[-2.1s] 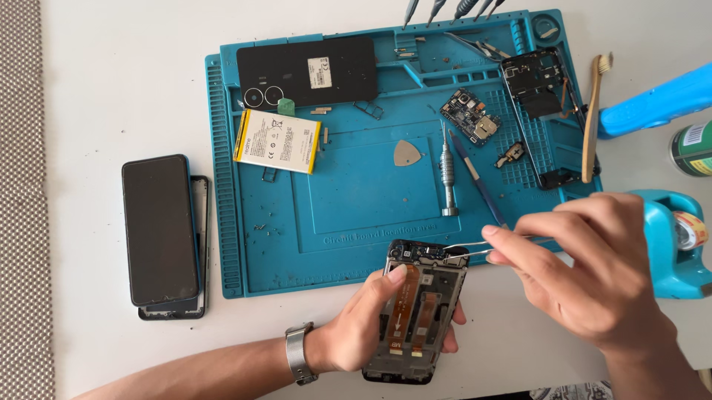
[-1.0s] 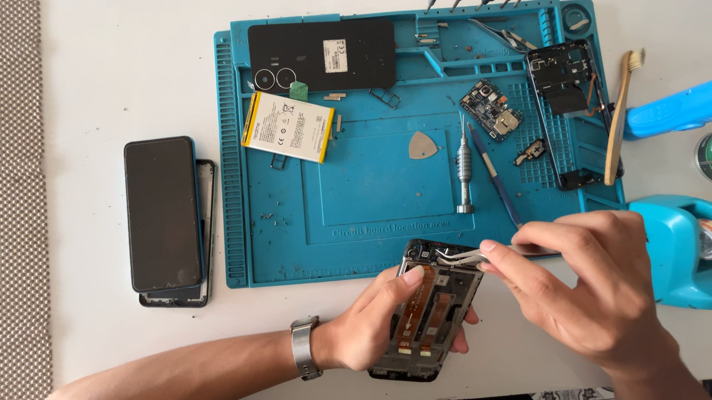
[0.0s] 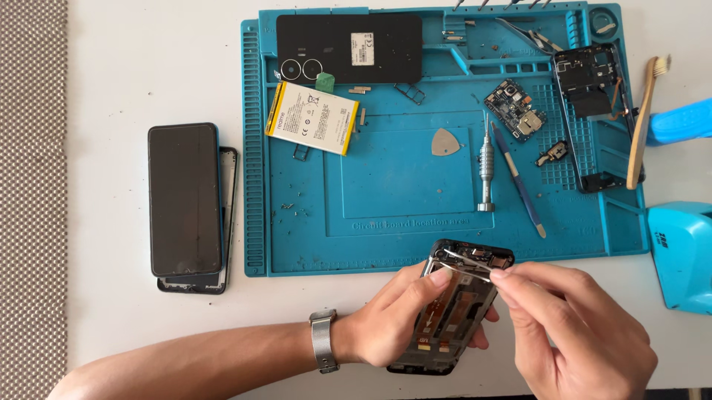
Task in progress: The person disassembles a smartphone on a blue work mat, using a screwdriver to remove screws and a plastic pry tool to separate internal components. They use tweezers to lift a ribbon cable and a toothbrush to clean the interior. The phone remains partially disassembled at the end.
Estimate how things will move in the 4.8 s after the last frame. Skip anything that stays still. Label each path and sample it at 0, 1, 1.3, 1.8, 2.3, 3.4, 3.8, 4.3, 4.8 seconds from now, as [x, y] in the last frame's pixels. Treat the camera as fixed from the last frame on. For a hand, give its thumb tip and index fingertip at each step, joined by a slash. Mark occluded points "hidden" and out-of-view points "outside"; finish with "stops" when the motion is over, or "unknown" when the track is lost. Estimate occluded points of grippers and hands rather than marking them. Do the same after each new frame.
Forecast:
curved metal tweezers: [489, 270] [493, 228] [489, 225] [494, 218] [519, 221] [530, 269] [515, 253] [512, 247] [524, 226]
small charging circuit board: [467, 253] [483, 259] [482, 259] [489, 263] [477, 255] [471, 257] [471, 258] [474, 258] [459, 245]
left hand: [443, 267]/[490, 286] [454, 262]/[487, 310] [455, 262]/[485, 313] [460, 267]/[489, 316] [447, 260]/[489, 300] [446, 264]/[490, 282] [445, 264]/[489, 299] [446, 264]/[491, 304] [430, 250]/[484, 276]
right hand: [506, 282]/[505, 264] [561, 227]/[506, 218] [546, 214]/[499, 213] [509, 213]/[495, 214] [506, 250]/[490, 217] [531, 277]/[524, 249] [529, 259]/[515, 239] [521, 251]/[509, 239] [524, 231]/[517, 211]

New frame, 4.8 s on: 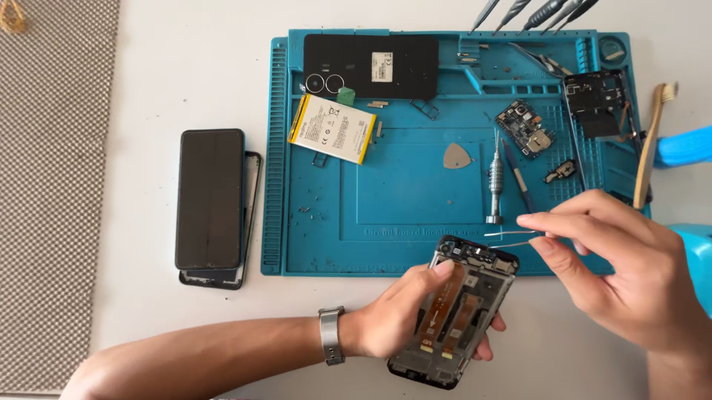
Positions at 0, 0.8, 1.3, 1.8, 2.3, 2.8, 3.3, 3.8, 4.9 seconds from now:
opened phone chassis with orange ribbon cables: [454, 312] [447, 305] stops
curved metal tweezers: [536, 237] [532, 247] [519, 252] [542, 262] [541, 264] [528, 263] [542, 261] [537, 263] [545, 236]
small charging circuit board: [473, 252] [461, 240] [456, 238] [463, 242] [462, 239] stops
left hand: [445, 255]/[496, 285] [435, 248]/[490, 270] [433, 247]/[484, 270] [440, 251]/[487, 281] [441, 248]/[482, 288] [431, 242]/[489, 270] [434, 244]/[488, 267] [437, 245]/[483, 283] [435, 242]/[485, 271]
right hand: [536, 241]/[530, 222] [524, 258]/[542, 237] [517, 260]/[529, 243] [521, 265]/[540, 260] [515, 264]/[533, 258] [506, 260]/[536, 252] [521, 261]/[539, 254] [513, 260]/[535, 255] [514, 242]/[530, 217]

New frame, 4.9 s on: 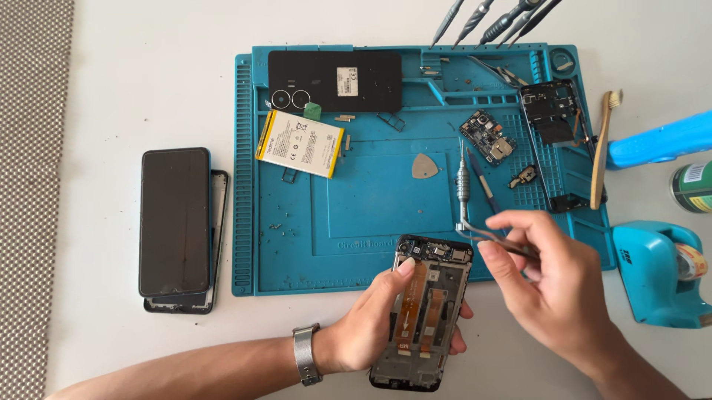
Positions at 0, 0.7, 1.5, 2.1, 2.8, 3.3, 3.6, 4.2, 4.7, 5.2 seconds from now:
opened phone chassis with orange ribbon cables: [422, 313] [419, 312] [425, 315] [413, 314] [411, 315] [415, 313] [416, 322] [351, 237] [373, 216] [370, 217]
curved metal tweezers: [507, 243] [477, 289] [530, 286] outside outside [561, 298] [540, 263] [452, 195] [496, 188] [483, 157]
small charging circuit board: [429, 249] [433, 248] [477, 250] [651, 218] [656, 205] [491, 249] [481, 215] [408, 173] [406, 170] [405, 167]
left hand: [406, 256]/[457, 282] [414, 256]/[458, 288] [423, 263]/[465, 302] [411, 256]/[460, 288] [409, 256]/[459, 284] [413, 258]/[460, 286] [436, 270]/[467, 320] [383, 290]/[380, 209] [381, 263]/[414, 171] [457, 387]/[483, 372]
right hand: [480, 251]/[492, 226] [452, 270]/[450, 242] [490, 269]/[502, 245] [681, 236]/[636, 237] [696, 221]/[645, 227] [510, 252]/[531, 243] [489, 234]/[498, 216] [425, 188]/[425, 169] [476, 189]/[474, 152] [474, 170]/[476, 153]

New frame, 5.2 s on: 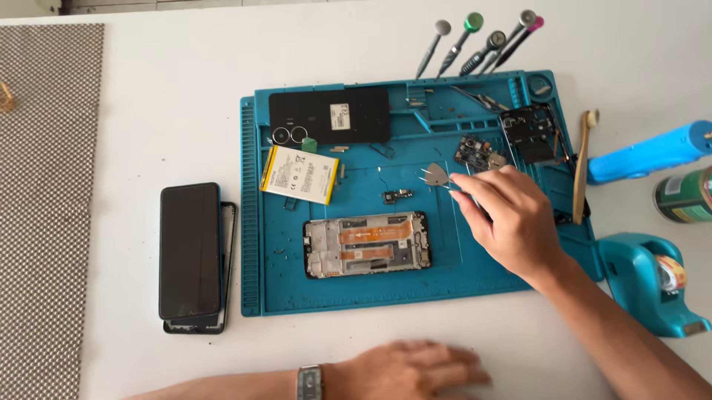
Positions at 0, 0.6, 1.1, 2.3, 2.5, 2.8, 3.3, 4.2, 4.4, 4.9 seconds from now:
opened phone chassis with orange ribbon cables: [367, 244] [367, 244] [367, 244] [367, 244] [367, 244] [367, 244] [367, 244] [395, 257] [401, 258] [405, 262]
curved metal tweezers: [456, 183] [452, 194] [465, 204] [474, 199] stops
silver precision screwdriver: hidden hidden [448, 201] [429, 228] [428, 222] [440, 208] [507, 214] [484, 226] [496, 231] [510, 236]
left hand: outside/[479, 393] outside outside [439, 384]/[425, 373] [435, 385]/[423, 372] [437, 378]/[424, 366] [422, 291]/[407, 243] [429, 296]/[410, 236] [432, 297]/[411, 238] [435, 305]/[413, 243]
right hand: [458, 195]/[458, 179] [460, 201]/[454, 189] [454, 216]/[464, 172] [497, 197]/[508, 203] [426, 224]/[443, 223] [443, 223]/[456, 213] [491, 214]/[494, 208] [454, 236]/[471, 258] [465, 238]/[476, 257] [476, 243]/[478, 259]

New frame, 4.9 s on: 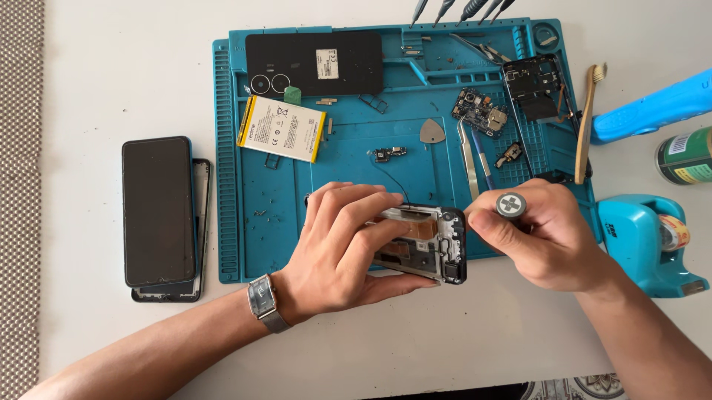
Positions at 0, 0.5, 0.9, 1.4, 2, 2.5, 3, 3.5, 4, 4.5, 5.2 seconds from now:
opened phone chassis with orange ribbon cables: [395, 239] [390, 234] [369, 224] [357, 212] stops
silver precision screwdriver: [513, 209] [475, 196] [450, 178] [443, 205] [443, 205] [478, 174] [452, 238] [472, 246] [516, 220] stops
bamboo toothbrush: [585, 123] [585, 123] [585, 123] [617, 120] [523, 92] [466, 116] [466, 197] [463, 226] [470, 243] [439, 214] [441, 253]
left hand: [427, 285]/[404, 217] [424, 277]/[409, 233] [412, 265]/[408, 209] [407, 256]/[390, 206] [404, 257]/[390, 203] [403, 253]/[394, 208] [390, 237]/[395, 203] [393, 239]/[395, 203] [398, 243]/[397, 205] stops
right hand: [475, 217]/[475, 234] [459, 203]/[453, 207] [460, 184]/[453, 161] [575, 162]/[596, 167] [508, 174]/[535, 165] [470, 184]/[501, 180] [492, 222]/[499, 215] [469, 252]/[490, 247] [489, 273]/[488, 226] [461, 259]/[454, 202] [465, 301]/[452, 238]

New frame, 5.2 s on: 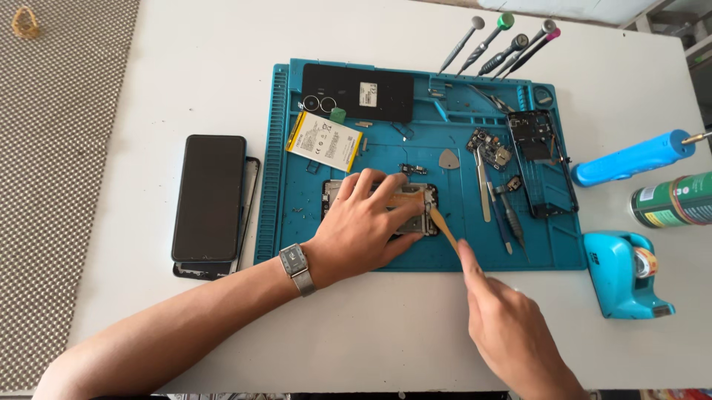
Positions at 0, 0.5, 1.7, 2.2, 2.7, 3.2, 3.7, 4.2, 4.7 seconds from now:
bamboo toothbrush: [454, 243] [459, 248] [459, 211] [473, 225] [457, 236] [452, 244] [448, 245] [460, 263] [467, 261]
left hand: [418, 240]/[420, 207] [416, 241]/[419, 211] [417, 242]/[419, 213] [417, 245]/[418, 214] [417, 244]/[421, 209] [416, 245]/[418, 210] [418, 243]/[421, 210] [403, 254]/[421, 201] [389, 247]/[407, 195]
right hand: [470, 290]/[462, 235] [476, 286]/[467, 237] [476, 250]/[468, 201] [492, 262]/[483, 221] [470, 272]/[463, 228] [456, 281]/[459, 238] [454, 284]/[456, 238] [469, 304]/[469, 258] [477, 304]/[477, 255]

